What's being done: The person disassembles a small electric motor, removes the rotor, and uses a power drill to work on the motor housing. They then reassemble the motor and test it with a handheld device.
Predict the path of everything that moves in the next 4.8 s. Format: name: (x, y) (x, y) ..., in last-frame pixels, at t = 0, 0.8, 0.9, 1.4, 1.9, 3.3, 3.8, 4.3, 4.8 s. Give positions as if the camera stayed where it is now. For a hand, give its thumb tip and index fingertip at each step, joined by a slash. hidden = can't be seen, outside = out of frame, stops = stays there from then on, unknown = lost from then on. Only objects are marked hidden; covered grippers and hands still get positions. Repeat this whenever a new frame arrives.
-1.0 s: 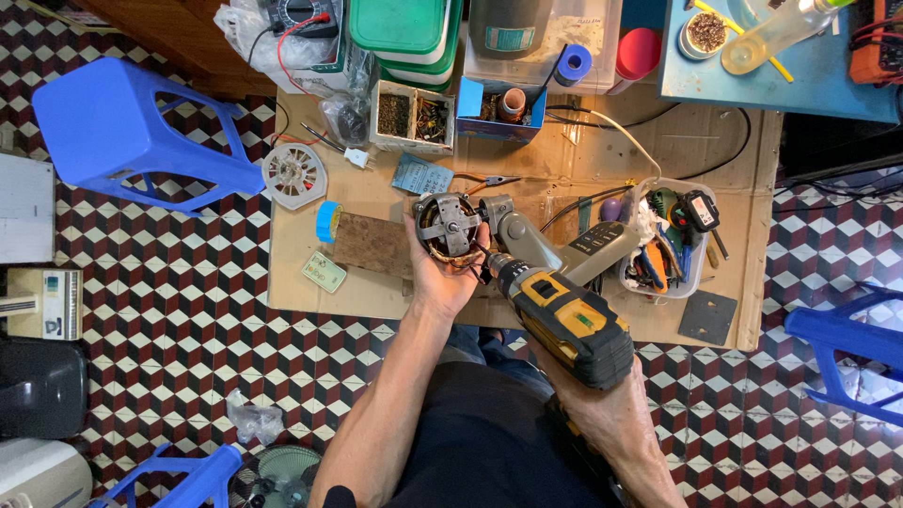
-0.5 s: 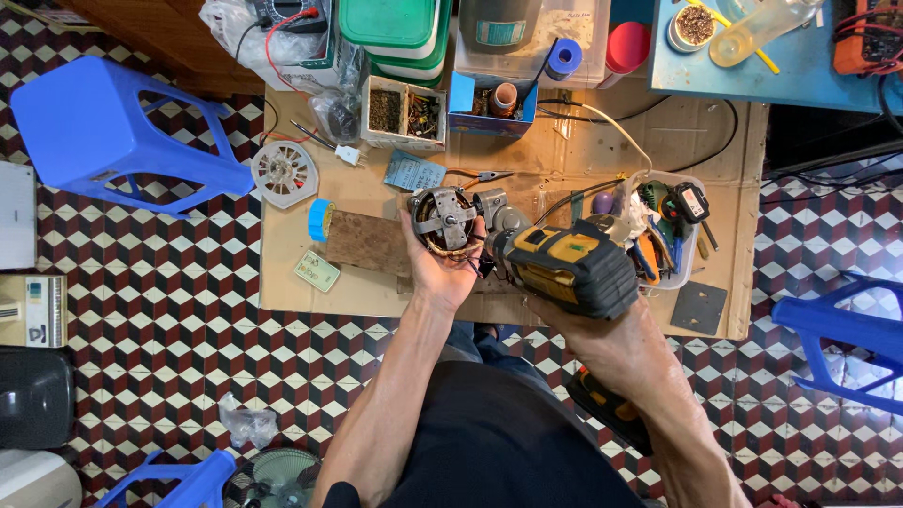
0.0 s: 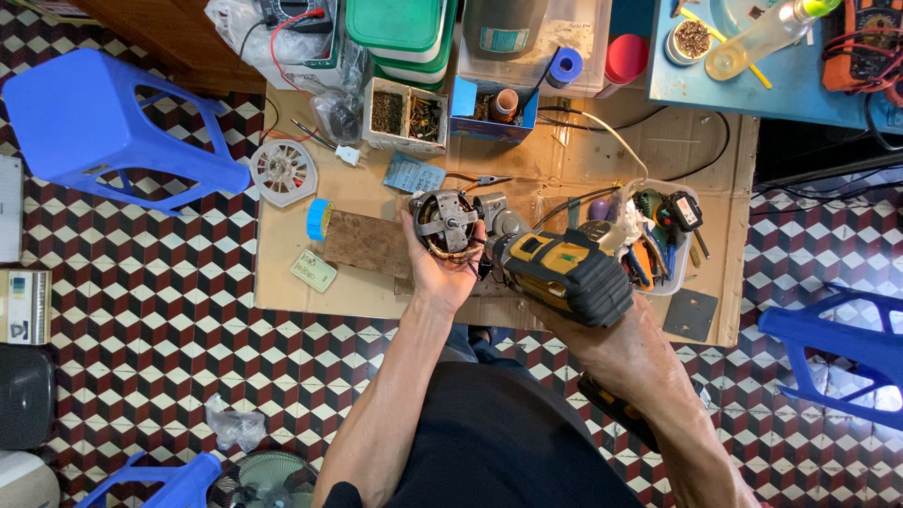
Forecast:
yellow and black cordless drill: (567, 274) (569, 274) (568, 274) (570, 276) (575, 286) (603, 244) (604, 245) (603, 245) (596, 229)
right hand: (534, 310)/(539, 281) (538, 311)/(547, 282) (538, 311)/(547, 287) (539, 312)/(543, 286) (558, 329)/(553, 303) (564, 287)/(570, 282) (563, 288)/(571, 287) (563, 289)/(570, 286) (557, 271)/(566, 277)

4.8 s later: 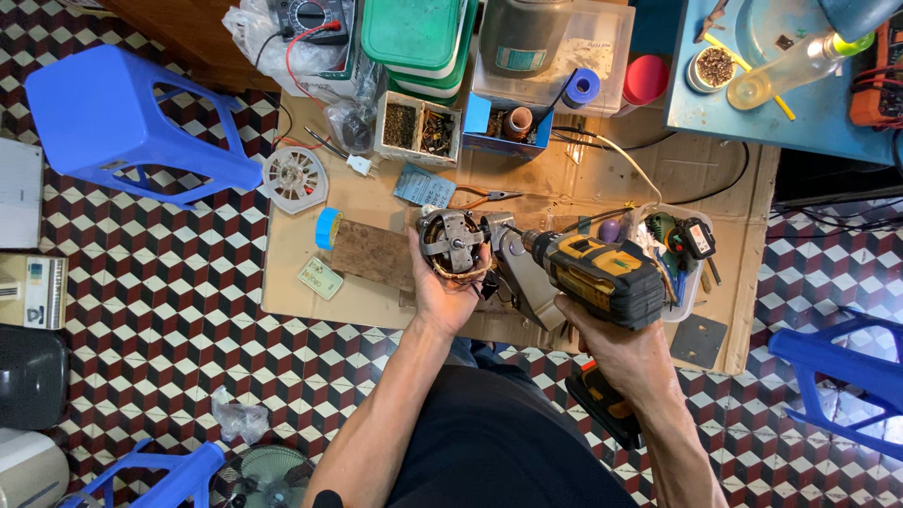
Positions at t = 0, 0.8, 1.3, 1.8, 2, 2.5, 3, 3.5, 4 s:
small electric fan motor: (454, 244) (450, 244) (450, 254) (429, 259) (413, 267) (470, 241) (529, 225) (547, 235) (558, 234)
yellow and black cordless drill: (601, 275) (633, 288) (849, 421) (837, 264) (790, 202) (790, 156) stops
left hand: (408, 232)/(456, 223) (408, 229)/(455, 222) (406, 240)/(448, 230) (397, 242)/(438, 238) (401, 253)/(425, 243) (433, 225)/(474, 218) (493, 221)/(541, 219) (511, 225)/(549, 235) (523, 228)/(553, 243)
right hand: (561, 304)/(570, 308) (584, 313)/(591, 318) (818, 396)/(805, 384) (794, 254)/(769, 251) (752, 206)/(729, 213) (686, 227)/(689, 215) (504, 250)/(557, 194) (524, 255)/(572, 201) (529, 256)/(595, 201)

